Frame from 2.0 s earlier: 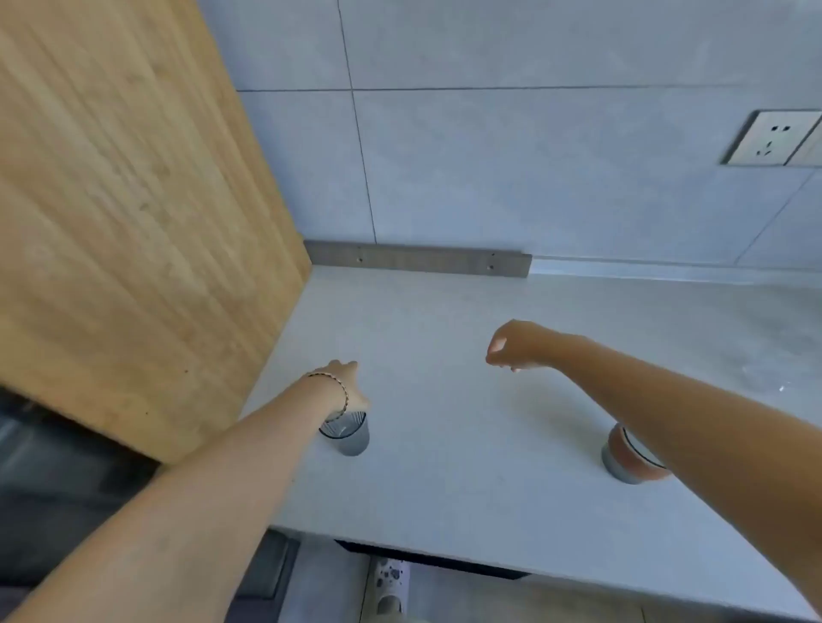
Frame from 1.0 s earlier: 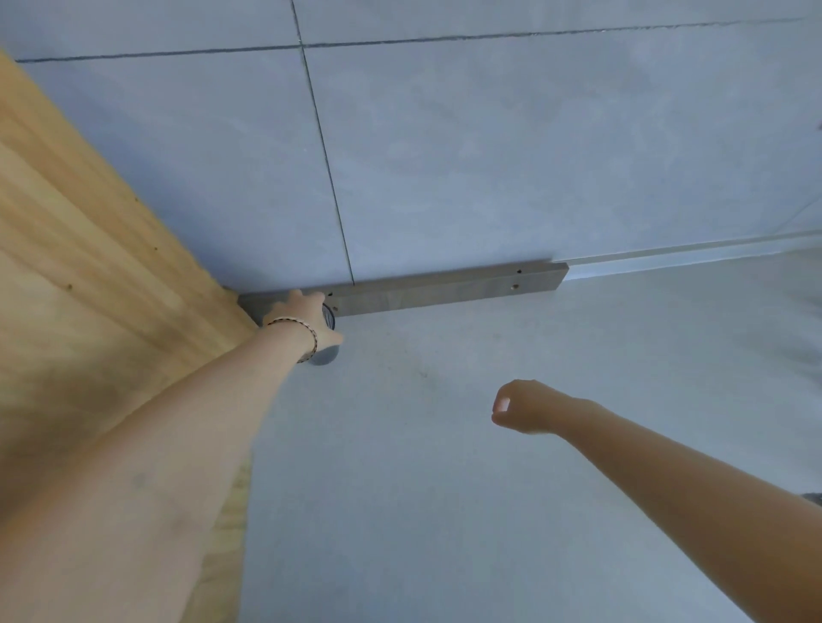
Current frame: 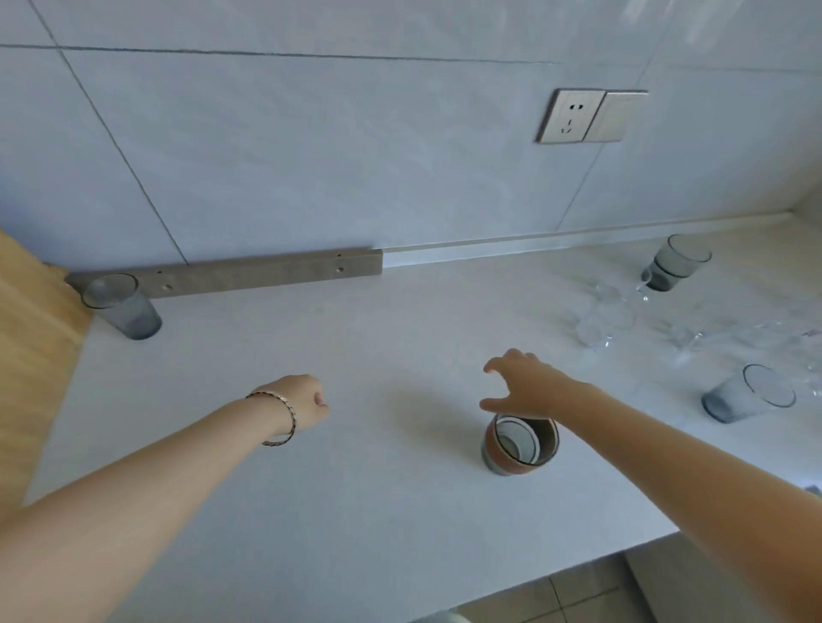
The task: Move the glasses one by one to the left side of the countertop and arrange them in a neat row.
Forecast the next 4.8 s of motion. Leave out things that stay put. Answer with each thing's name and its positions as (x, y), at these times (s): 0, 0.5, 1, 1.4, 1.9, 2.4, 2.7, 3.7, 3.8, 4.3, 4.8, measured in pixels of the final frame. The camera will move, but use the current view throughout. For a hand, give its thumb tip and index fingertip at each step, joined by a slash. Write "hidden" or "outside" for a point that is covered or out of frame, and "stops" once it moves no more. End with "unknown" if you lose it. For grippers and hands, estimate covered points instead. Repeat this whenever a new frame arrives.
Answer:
glass with orange band: (518, 443) (501, 436) (288, 336) (221, 300) stops
clear glass mug: hidden (653, 410) (653, 410) (653, 410) (653, 410) (653, 410) (662, 404) (305, 296) (293, 288) (302, 291) (302, 291)
left hand: (321, 402)/(318, 405) (305, 459)/(305, 462) (144, 396)/(134, 392) (133, 381)/(122, 380) (183, 383)/(174, 377) (431, 398)/(428, 402) (480, 408)/(476, 412) (199, 385)/(195, 384) (196, 383)/(192, 383) (225, 386)/(219, 379) (400, 378)/(405, 386)
right hand: (479, 402)/(482, 365) (496, 462)/(487, 392) (271, 351)/(283, 292) (192, 307)/(215, 268) (279, 346)/(297, 325) (585, 384)/(584, 362) (653, 433)/(635, 379) (309, 317)/(303, 274) (295, 305)/(291, 266) (332, 322)/(339, 289) (555, 312)/(551, 302)

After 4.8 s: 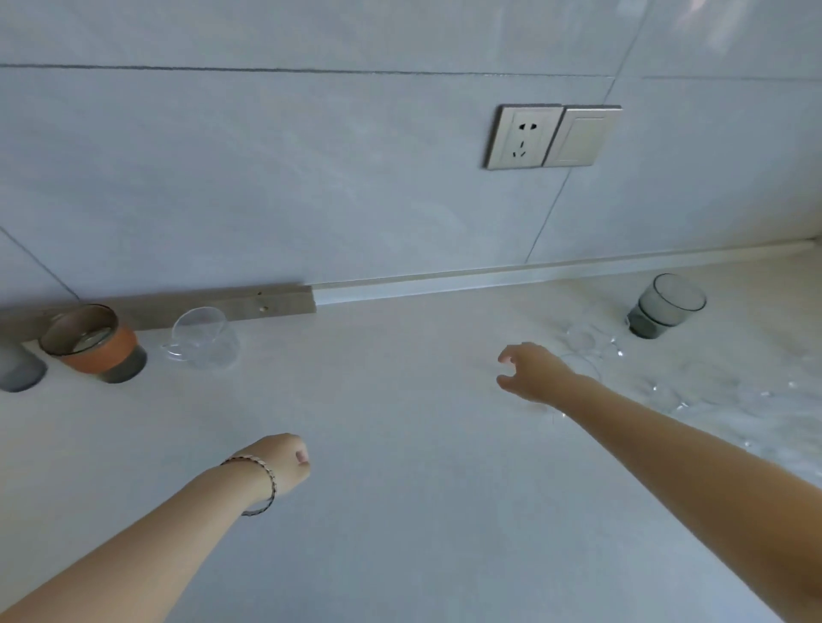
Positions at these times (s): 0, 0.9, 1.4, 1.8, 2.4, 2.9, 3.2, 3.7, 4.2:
clear glass mug: hidden (464, 379) (287, 330) stops
gray ribbed tumbler: (744, 493) (744, 493) (744, 493) (744, 493) (744, 493) (736, 492) (688, 491) (347, 496) (53, 472)
left hand: (299, 457)/(302, 469) (267, 479)/(268, 486) (118, 469)/(110, 472) (118, 459)/(104, 458) (375, 460)/(374, 462) (509, 502)/(501, 502) (438, 522)/(432, 523) (137, 601)/(149, 604) outside
right hand: (497, 378)/(499, 360) (460, 402)/(457, 347) (286, 349)/(278, 305) (283, 359)/(297, 301) (557, 450)/(553, 431) (739, 509)/(748, 452) (701, 516)/(690, 449) (331, 544)/(326, 458) outside

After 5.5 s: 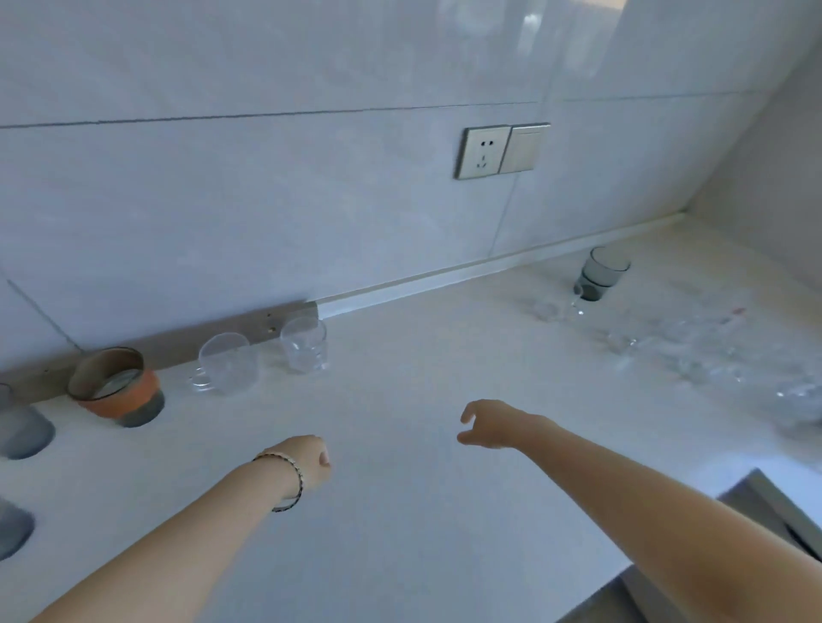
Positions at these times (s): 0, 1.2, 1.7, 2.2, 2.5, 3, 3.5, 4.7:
clear glass mug: (632, 334) (627, 340) (527, 378) (244, 448) (141, 464) (125, 461) stops
left hand: (324, 460)/(323, 469) (494, 412)/(493, 418) (368, 469)/(369, 475) (92, 615)/(84, 621) outside (105, 600)/(97, 603) (379, 418)/(383, 417) (484, 389)/(486, 392)
right hand: (459, 433)/(462, 416) (644, 345)/(626, 315) (534, 390)/(516, 353) (226, 477)/(215, 424) (97, 499)/(107, 438) (167, 477)/(176, 419) (487, 384)/(485, 372) (560, 321)/(552, 287)

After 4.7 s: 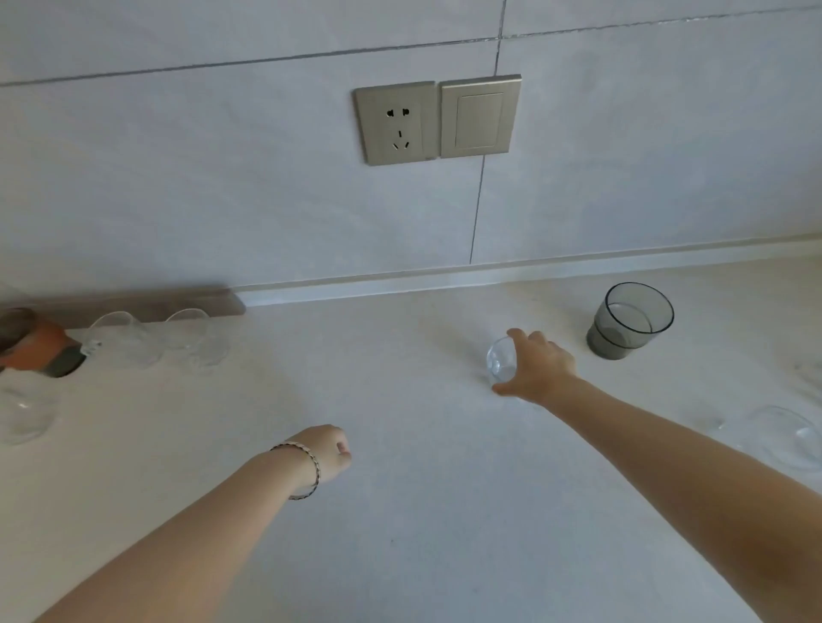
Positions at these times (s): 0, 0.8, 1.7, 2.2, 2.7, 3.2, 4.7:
clear glass mug: (505, 362) (48, 454) outside stops
clear glass mug: (768, 527) (768, 527) (768, 527) (768, 527) (768, 527) (658, 501) (28, 450)
left hand: (342, 449)/(343, 454) outside (70, 498)/(46, 507) (378, 523)/(373, 539) (505, 542)/(506, 553) (427, 515)/(433, 528) (103, 495)/(82, 499)
right hand: (491, 386)/(510, 330) (67, 477)/(110, 400) (179, 465)/(209, 444) (566, 565)/(578, 541) (738, 540)/(811, 514) (632, 519)/(669, 452) (202, 445)/(241, 400)

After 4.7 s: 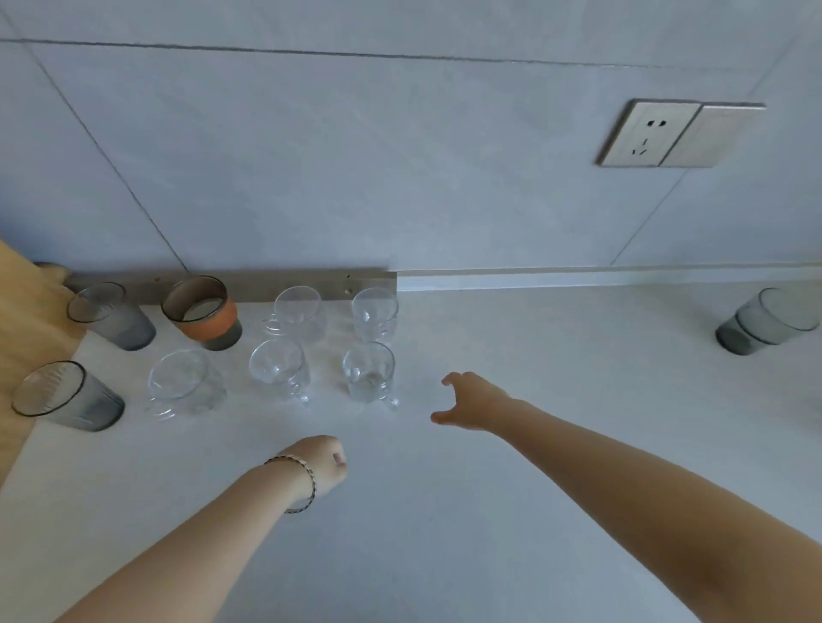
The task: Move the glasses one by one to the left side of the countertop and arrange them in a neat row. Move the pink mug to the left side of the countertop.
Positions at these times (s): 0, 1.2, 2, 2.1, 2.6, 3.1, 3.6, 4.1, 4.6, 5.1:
smoky stepped tumbler: (767, 321) (761, 323) (458, 479) (405, 513) (206, 513) (11, 494) (26, 492) stops
left hand: (334, 462)/(335, 462) (621, 387)/(612, 394) outside outside outside outside (23, 593)/outside (447, 592)/(446, 604) outside outside
right hand: (432, 415)/(445, 376) (762, 325)/(785, 297) (456, 531)/(449, 426) (391, 574)/(388, 455) (160, 578)/(180, 468) outside/(2, 442) (143, 538)/(185, 494) outside outside outside

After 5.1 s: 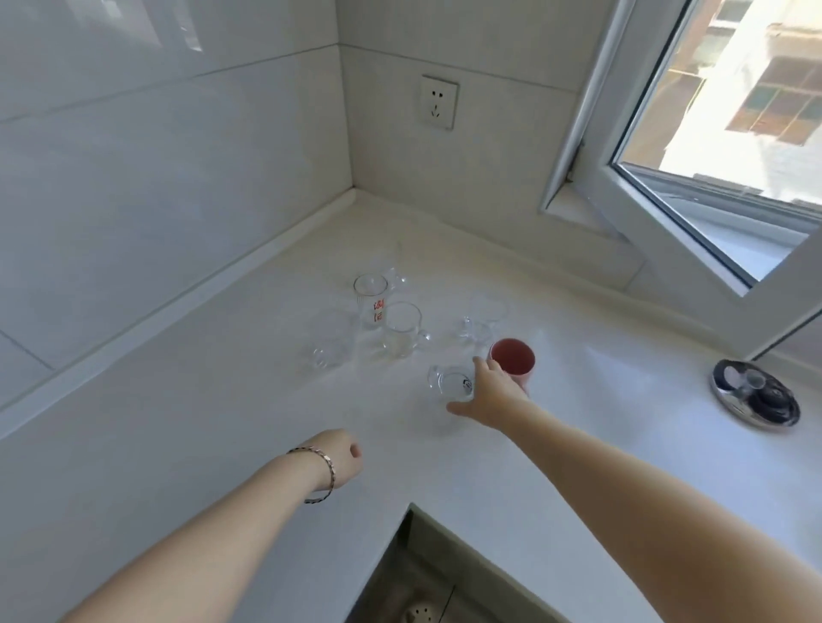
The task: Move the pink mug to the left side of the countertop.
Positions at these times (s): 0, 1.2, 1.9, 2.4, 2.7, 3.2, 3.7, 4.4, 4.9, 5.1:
glass mug with black print: (452, 392) outside outside hidden hidden hidden hidden hidden hidden hidden
clear glass mug: (333, 339) (333, 339) (333, 339) (333, 339) (333, 339) (333, 339) (333, 339) (328, 341) (199, 478) outside
left hand: (353, 454)/(359, 461) outside unknown
right hand: (448, 404)/(475, 362) outside unknown

